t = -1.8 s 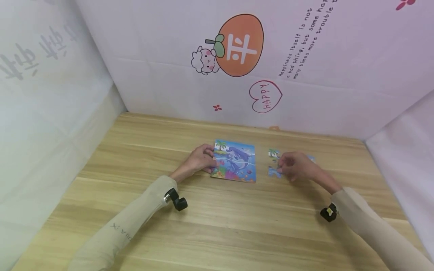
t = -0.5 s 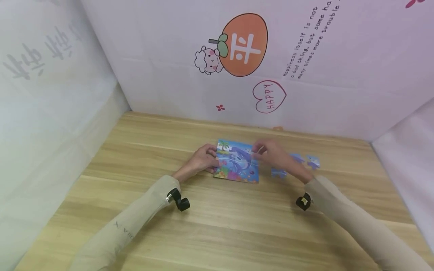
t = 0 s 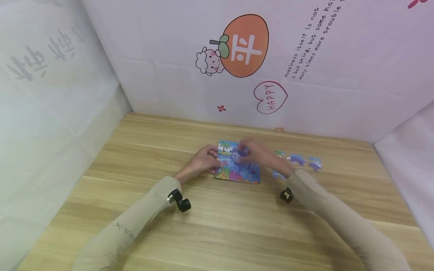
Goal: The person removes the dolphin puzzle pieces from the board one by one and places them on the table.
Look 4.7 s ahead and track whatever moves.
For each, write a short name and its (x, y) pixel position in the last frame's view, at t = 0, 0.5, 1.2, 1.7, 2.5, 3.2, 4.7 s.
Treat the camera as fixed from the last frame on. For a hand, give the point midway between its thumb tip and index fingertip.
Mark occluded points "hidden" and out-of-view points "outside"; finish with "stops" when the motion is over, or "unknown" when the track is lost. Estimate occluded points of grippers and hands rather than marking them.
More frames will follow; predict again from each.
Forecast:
blue jigsaw piece with small dolphin: (237, 163) (236, 162) (235, 161) (236, 158) (238, 160) (263, 159) (302, 177)
right hand: (241, 156) (239, 159) (240, 160) (240, 159) (247, 151) (269, 155) (307, 172)

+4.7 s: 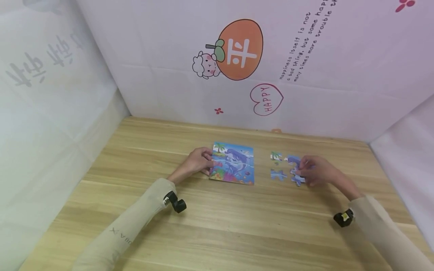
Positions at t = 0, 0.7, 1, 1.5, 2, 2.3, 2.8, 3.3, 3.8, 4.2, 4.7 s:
blue jigsaw piece with dolphin tail: (247, 164) (247, 164) (247, 164) (247, 164) (247, 164) (247, 164) (244, 164) (244, 163) (242, 162) (245, 160) (263, 148)
right hand: (303, 172) (302, 174) (304, 170) (280, 159) (252, 156) (246, 160) (246, 163) (248, 166) (247, 169) (248, 167) (265, 150)

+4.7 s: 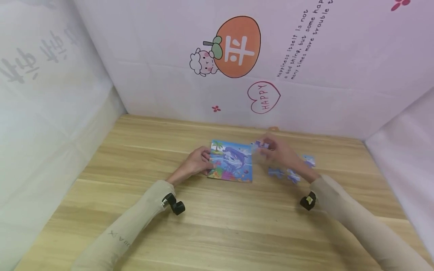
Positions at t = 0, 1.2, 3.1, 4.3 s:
blue jigsaw piece with dolphin tail: (260, 146) (300, 157) hidden (311, 179)
right hand: (263, 148) (310, 157) unknown

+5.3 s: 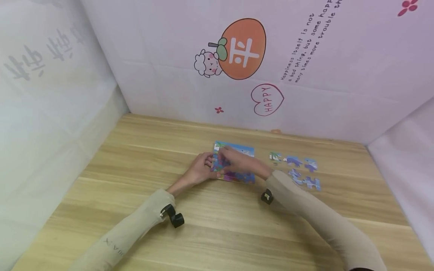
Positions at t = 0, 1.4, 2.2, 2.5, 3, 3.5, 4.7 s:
jigsaw corner piece with green and orange coral: (220, 172) (218, 166) (219, 164) (233, 159) (254, 155) (269, 160) (279, 191)
right hand: (224, 168) (223, 168) (229, 159) (234, 155) (256, 152) (273, 157) (284, 189)

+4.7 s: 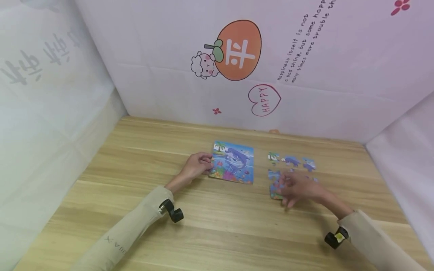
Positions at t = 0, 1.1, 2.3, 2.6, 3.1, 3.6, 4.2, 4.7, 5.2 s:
jigsaw edge piece with pink coral: (231, 175) (231, 175) (231, 175) (231, 175) (230, 175) (228, 173) (229, 168) (233, 163) (244, 162)
right hand: (282, 189) (283, 186) (236, 169) (235, 170) (233, 171) (231, 171) (234, 168) (240, 164) (251, 165)

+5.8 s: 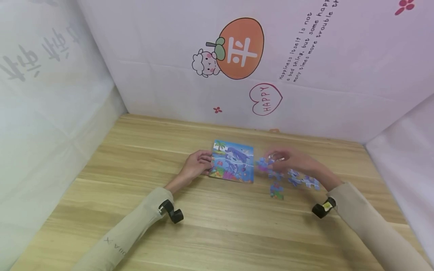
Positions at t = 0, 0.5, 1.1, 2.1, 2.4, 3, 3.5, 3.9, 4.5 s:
jigsaw edge piece with pink coral: (266, 164) (286, 177) (305, 198) (301, 199) (298, 198) stops
right hand: (272, 163) (291, 175) (310, 195) (312, 199) (313, 189) (287, 157) (262, 163) (246, 169) (246, 173)

